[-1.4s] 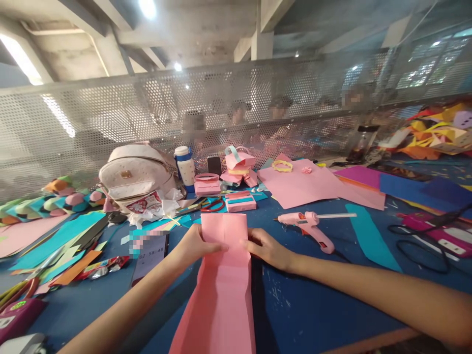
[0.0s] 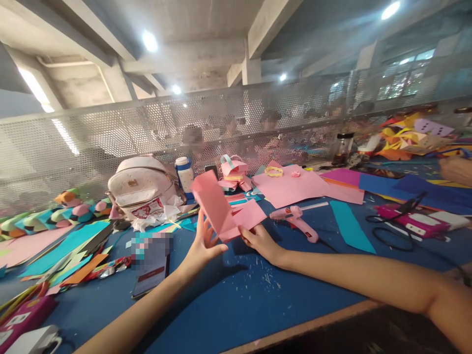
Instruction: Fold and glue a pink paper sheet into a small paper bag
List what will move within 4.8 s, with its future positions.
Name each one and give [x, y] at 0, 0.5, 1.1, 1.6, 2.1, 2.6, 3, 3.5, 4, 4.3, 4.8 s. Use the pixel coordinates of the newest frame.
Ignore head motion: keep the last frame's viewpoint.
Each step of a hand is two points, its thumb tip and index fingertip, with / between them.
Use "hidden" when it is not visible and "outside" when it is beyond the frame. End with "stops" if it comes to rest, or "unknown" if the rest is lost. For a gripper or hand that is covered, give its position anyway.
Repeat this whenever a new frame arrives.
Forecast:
folded pink paper sheet: [225, 214] [223, 240] [227, 252] [226, 253] [226, 249] [225, 249] [223, 253] [222, 256] [222, 256] [221, 254] [216, 255]
pink hot glue gun: [293, 216] [293, 216] [293, 216] [293, 216] [292, 215] [297, 234] [255, 251] [238, 252] [247, 246] [259, 247] [233, 263]
left hand: [227, 245]/[213, 209] [210, 223]/[209, 218] [207, 241]/[187, 203] [236, 301]/[245, 286] [242, 288]/[250, 276] [243, 286]/[251, 272] [251, 313]/[258, 283] [233, 306]/[240, 291] [235, 300]/[234, 299] [211, 288]/[215, 296] [197, 295]/[200, 317]
right hand: [237, 226]/[245, 237] [237, 303]/[233, 302] [271, 241]/[272, 262] [322, 236]/[332, 241] [301, 235]/[292, 228] [299, 248]/[288, 241] [264, 268]/[249, 256] [243, 264]/[236, 260] [252, 259]/[241, 253] [265, 263]/[248, 251] [244, 278]/[226, 264]

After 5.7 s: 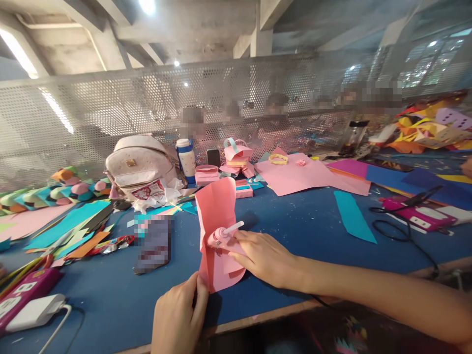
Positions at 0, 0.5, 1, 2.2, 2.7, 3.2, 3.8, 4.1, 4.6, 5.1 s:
folded pink paper sheet: [218, 232] [219, 234] [218, 236] [223, 239] [227, 238] [228, 238] [227, 237] [225, 237] [229, 237] [231, 237]
pink hot glue gun: [223, 239] [228, 241] [234, 240] [243, 235] [236, 234] [236, 230] [237, 232] [235, 234] [239, 230] [243, 229]
left hand: [198, 277]/[201, 300] [200, 278]/[201, 299] [204, 277]/[205, 287] [259, 284]/[254, 254] [265, 296]/[260, 258] [264, 299]/[258, 262] stops
right hand: [231, 252]/[215, 243] [235, 254]/[217, 245] [243, 255]/[225, 244] [254, 248]/[240, 237] [248, 243]/[249, 245] [247, 238]/[245, 236] [251, 240]/[249, 245] [250, 242]/[245, 245] [250, 239]/[245, 236] [250, 237]/[246, 234]

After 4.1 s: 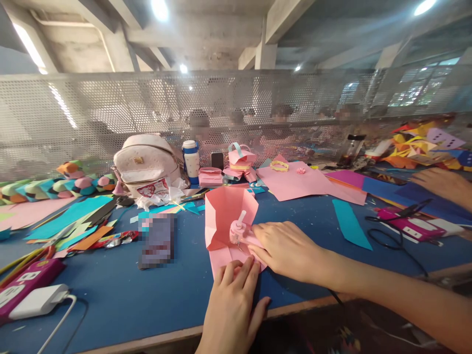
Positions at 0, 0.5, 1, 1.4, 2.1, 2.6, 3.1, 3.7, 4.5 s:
pink hot glue gun: [240, 233] [243, 230] [247, 229] [246, 229] [251, 227] [255, 225] [278, 221] [312, 204] [300, 200]
left hand: [266, 295]/[262, 261] [265, 295]/[262, 261] [265, 295]/[261, 262] [265, 295]/[261, 262] [264, 294]/[260, 262] [261, 294]/[260, 262] [254, 291]/[258, 273] [253, 291]/[258, 288] [153, 246]/[171, 220]
right hand: [255, 242]/[249, 244] [255, 238]/[249, 236] [254, 236]/[250, 234] [254, 238]/[252, 237] [264, 237]/[264, 239] [266, 235]/[263, 235] [281, 235]/[269, 228] [313, 212]/[308, 222] [299, 207]/[300, 214]

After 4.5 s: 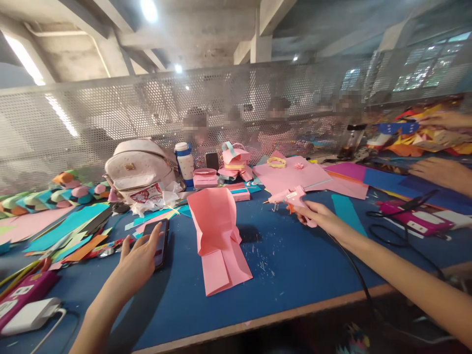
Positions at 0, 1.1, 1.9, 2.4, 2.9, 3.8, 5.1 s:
folded pink paper sheet: [219, 243] [218, 239] [219, 240] [218, 238] [218, 238] [219, 238] [216, 229]
pink hot glue gun: [294, 199] [292, 205] [295, 210] stops
left hand: [144, 254]/[162, 226] [238, 285]/[250, 269] [240, 292]/[240, 270] [237, 286]/[232, 263] [238, 285]/[232, 261] [234, 284]/[231, 258] [233, 284]/[236, 269]
right hand: [292, 206]/[295, 213] [290, 214]/[289, 216] [264, 280]/[244, 259] [238, 274]/[227, 260] [232, 265]/[230, 246] [238, 262]/[225, 254] [221, 260]/[220, 260]

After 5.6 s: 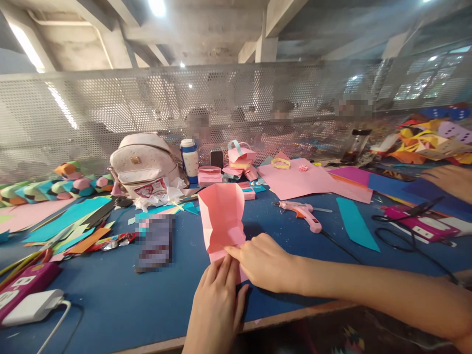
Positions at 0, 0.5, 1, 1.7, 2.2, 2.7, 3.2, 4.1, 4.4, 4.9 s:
folded pink paper sheet: [223, 234] [225, 235] [224, 235] [224, 236] [224, 235] [224, 233] [224, 234] [225, 237] [222, 227] [219, 216]
left hand: [242, 281]/[242, 258] [242, 282]/[239, 259] [242, 281]/[239, 258] [242, 281]/[240, 259] [241, 281]/[239, 259] [241, 281]/[239, 259] [240, 282]/[239, 260] [195, 252]/[194, 253] [211, 235]/[204, 228] [202, 215]/[206, 211]
right hand: [247, 262]/[234, 254] [260, 254]/[241, 235] [256, 256]/[237, 235] [257, 257]/[238, 236] [251, 249]/[246, 250] [253, 254]/[237, 245] [258, 255]/[239, 236] [253, 242]/[253, 237] [244, 231]/[242, 228] [238, 224]/[239, 220]

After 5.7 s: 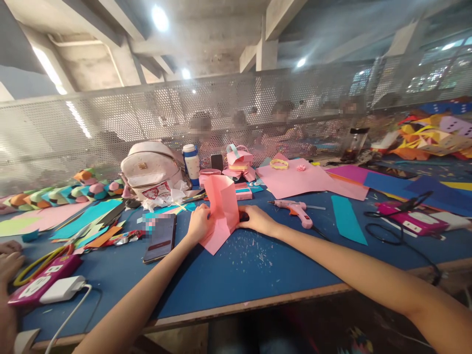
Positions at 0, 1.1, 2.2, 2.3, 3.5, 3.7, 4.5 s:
folded pink paper sheet: [221, 214] [219, 212] [216, 205] [216, 206] [233, 218] [233, 215] [230, 212]
left hand: [212, 216]/[213, 221] [214, 213]/[218, 210] [211, 215]/[207, 198] [212, 215]/[207, 199] [220, 244]/[227, 246] [220, 244]/[227, 241] [219, 244]/[239, 234]
right hand: [236, 227]/[231, 217] [234, 225]/[229, 212] [242, 218]/[225, 217] [239, 220]/[224, 218] [254, 232]/[254, 236] [256, 231]/[251, 232] [254, 227]/[253, 222]

